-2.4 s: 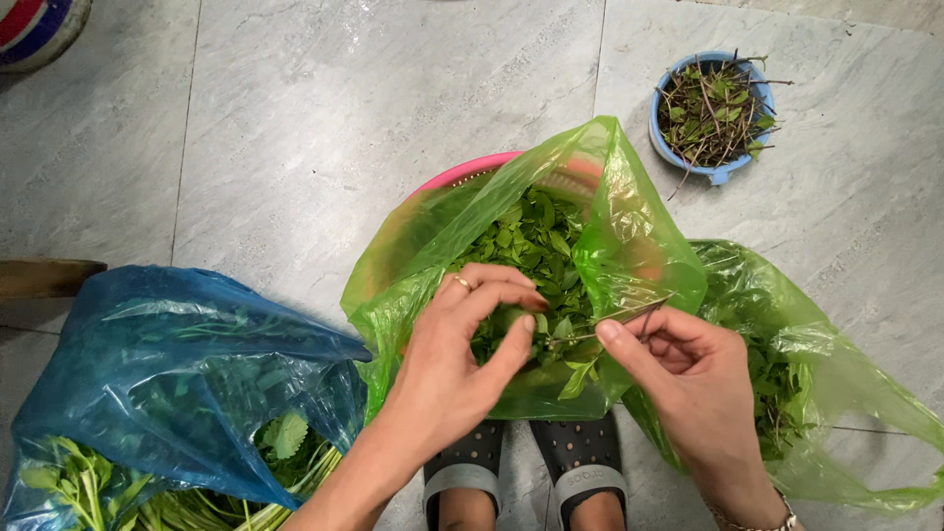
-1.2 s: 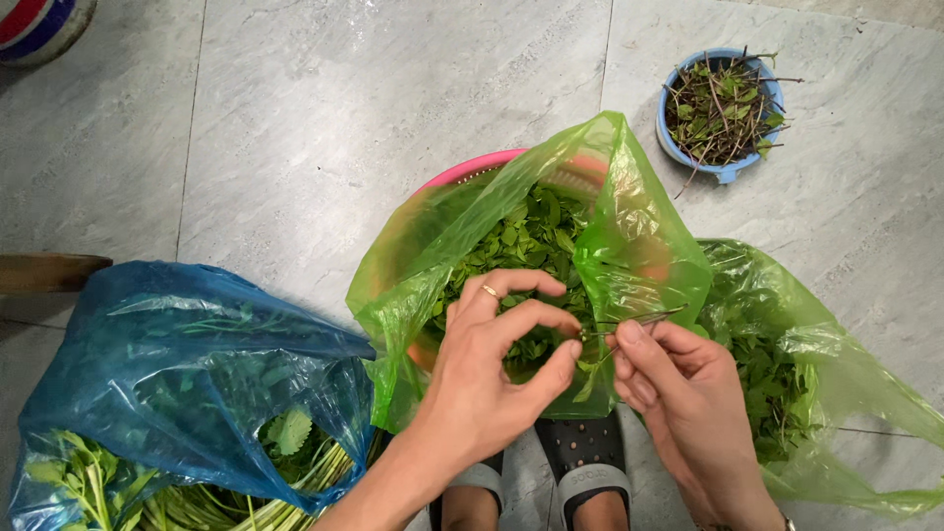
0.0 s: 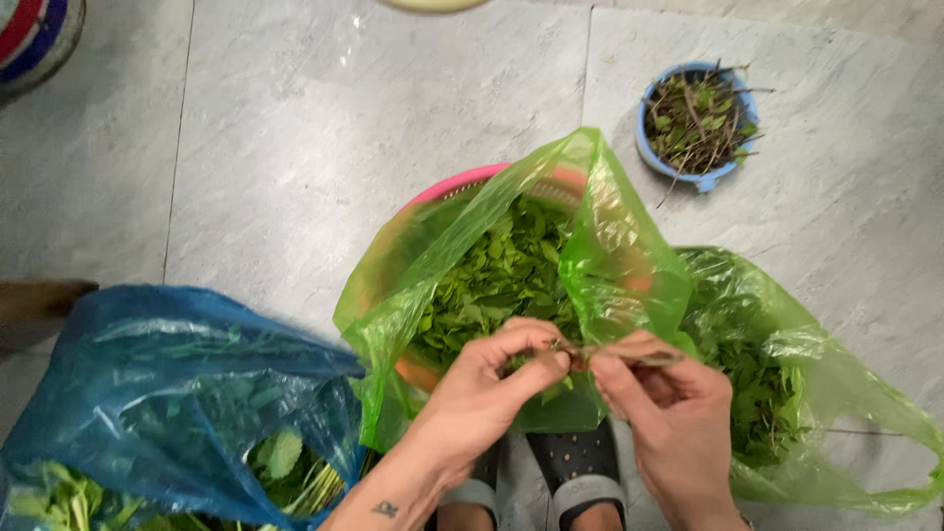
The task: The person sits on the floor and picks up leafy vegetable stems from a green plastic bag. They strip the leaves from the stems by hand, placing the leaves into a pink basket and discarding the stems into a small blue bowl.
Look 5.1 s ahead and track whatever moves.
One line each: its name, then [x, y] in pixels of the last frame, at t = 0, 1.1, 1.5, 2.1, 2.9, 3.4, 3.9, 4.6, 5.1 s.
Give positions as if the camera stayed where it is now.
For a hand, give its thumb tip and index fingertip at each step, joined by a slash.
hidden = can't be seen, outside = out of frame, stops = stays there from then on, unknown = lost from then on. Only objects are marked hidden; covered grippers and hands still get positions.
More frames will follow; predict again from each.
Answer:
leafy vegetable stem: hidden hidden hidden [770, 424] [692, 374] [616, 373] [592, 377] [545, 351] [560, 302]
left hand: [566, 360]/[564, 367] [502, 340]/[524, 256] [470, 302]/[501, 251] [492, 358]/[501, 253] [585, 379]/[587, 344] [570, 406]/[558, 369] [570, 416]/[564, 385] [497, 350]/[506, 346] [487, 328]/[519, 292]
right hand: [598, 361]/[591, 359] [776, 263]/[763, 266] [773, 409]/[772, 404] [786, 441]/[782, 437] [770, 395]/[745, 387] [676, 366]/[653, 354] [602, 373]/[602, 368] [563, 356]/[558, 347] [577, 291]/[578, 297]

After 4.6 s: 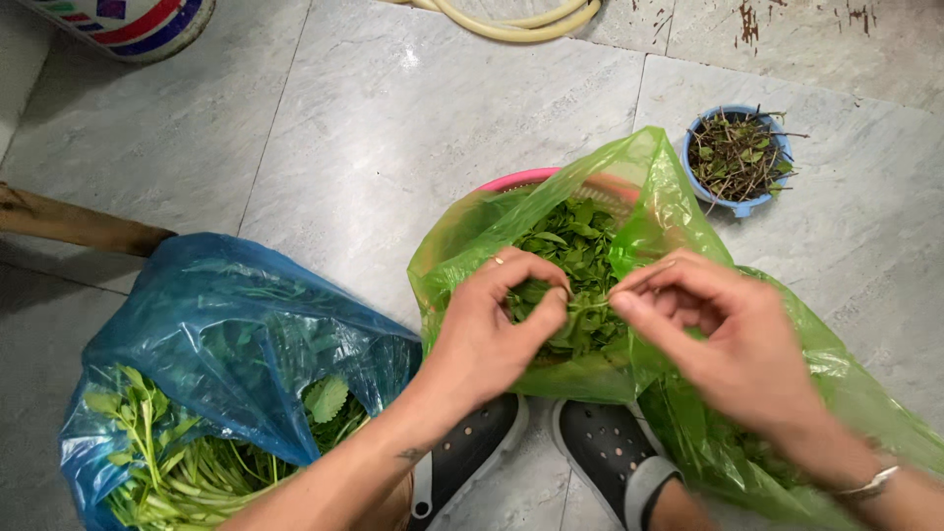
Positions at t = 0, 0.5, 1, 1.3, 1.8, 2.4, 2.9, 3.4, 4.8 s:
leafy vegetable stem: [602, 302] [613, 271] [635, 279] [643, 286] [636, 298] [823, 126] hidden hidden hidden
leafy vegetable stem: hidden hidden hidden hidden hidden hidden hidden [796, 452] [602, 294]
left hand: [560, 295]/[568, 294] [559, 269]/[583, 250] [615, 296]/[631, 290] [629, 291]/[636, 321] [601, 297]/[620, 304] [531, 351]/[571, 296] [494, 302]/[555, 275] [498, 278]/[547, 250] [587, 315]/[587, 295]
right hand: [618, 309]/[613, 303] [631, 261]/[630, 269] [650, 275]/[648, 277] [657, 288]/[652, 290] [648, 304]/[648, 295] [824, 130]/[805, 153] [828, 449]/[827, 450] [828, 481]/[813, 471] [614, 289]/[603, 288]

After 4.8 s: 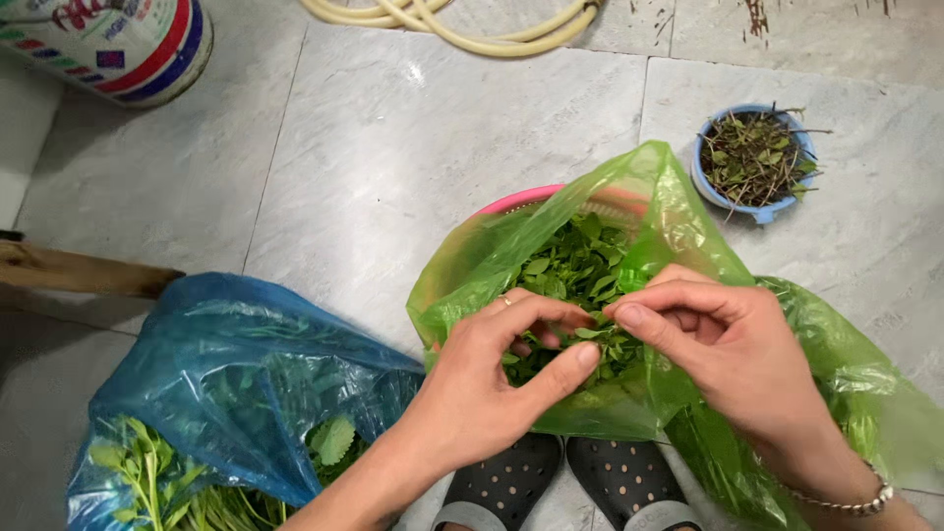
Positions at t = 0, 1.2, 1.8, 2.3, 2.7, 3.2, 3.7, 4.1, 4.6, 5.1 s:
leafy vegetable stem: [608, 324] [609, 331] [605, 327] [609, 330] [611, 330] [831, 128] hidden hidden hidden hidden
leafy vegetable stem: hidden hidden hidden hidden hidden hidden hidden [812, 471] [930, 372] [733, 361]
left hand: [590, 353]/[591, 327] [572, 317]/[588, 314] [577, 329]/[582, 334] [590, 341]/[598, 334] [591, 332]/[598, 338] [570, 323]/[564, 293] [564, 367]/[550, 371] [554, 356]/[542, 381] [552, 353]/[548, 378] [629, 343]/[632, 338]
right hand: [622, 316]/[610, 316] [625, 322]/[620, 326] [624, 321]/[623, 326] [626, 324]/[626, 330] [624, 330]/[624, 335] [827, 139]/[817, 148] [921, 356]/[920, 371] [829, 484]/[838, 478] outside [804, 353]/[792, 356]

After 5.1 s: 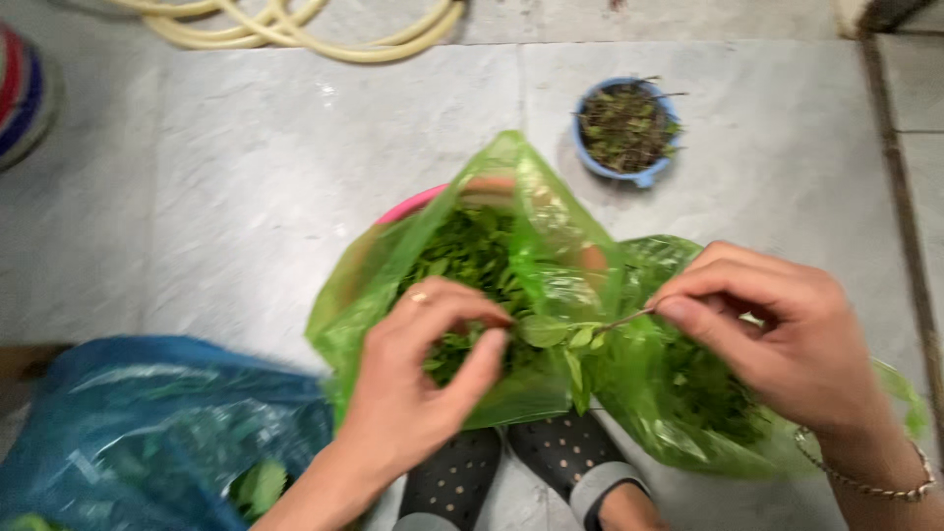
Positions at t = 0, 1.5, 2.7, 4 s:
leafy vegetable stem: [608, 326] [517, 308] [526, 311] hidden
left hand: [500, 332]/[506, 325] [496, 324]/[498, 314] [498, 337]/[497, 328] [467, 346]/[480, 326]
right hand: [661, 306]/[654, 311] [526, 310]/[527, 309] [532, 305]/[541, 312] [742, 166]/[724, 169]

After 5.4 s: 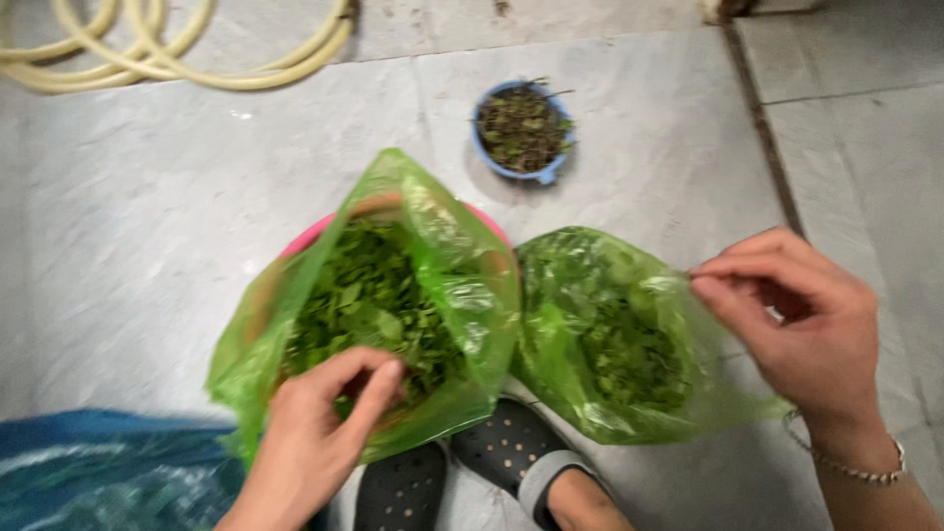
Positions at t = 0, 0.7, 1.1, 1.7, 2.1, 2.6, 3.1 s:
leafy vegetable stem: [671, 276] [440, 362] [436, 357] [561, 94] hidden hidden hidden
leafy vegetable stem: hidden hidden hidden hidden hidden [658, 377] [673, 347]
left hand: [397, 370]/[405, 389] [410, 380]/[419, 364] [409, 367]/[418, 365] [396, 362]/[373, 323] [384, 385]/[386, 354] [392, 401]/[401, 365] [388, 402]/[397, 367]
right hand: [698, 279]/[699, 274] [471, 351]/[464, 341] [463, 361]/[455, 346] [575, 94]/[564, 132] [684, 230]/[681, 249] [676, 393]/[682, 391] [711, 324]/[707, 337]

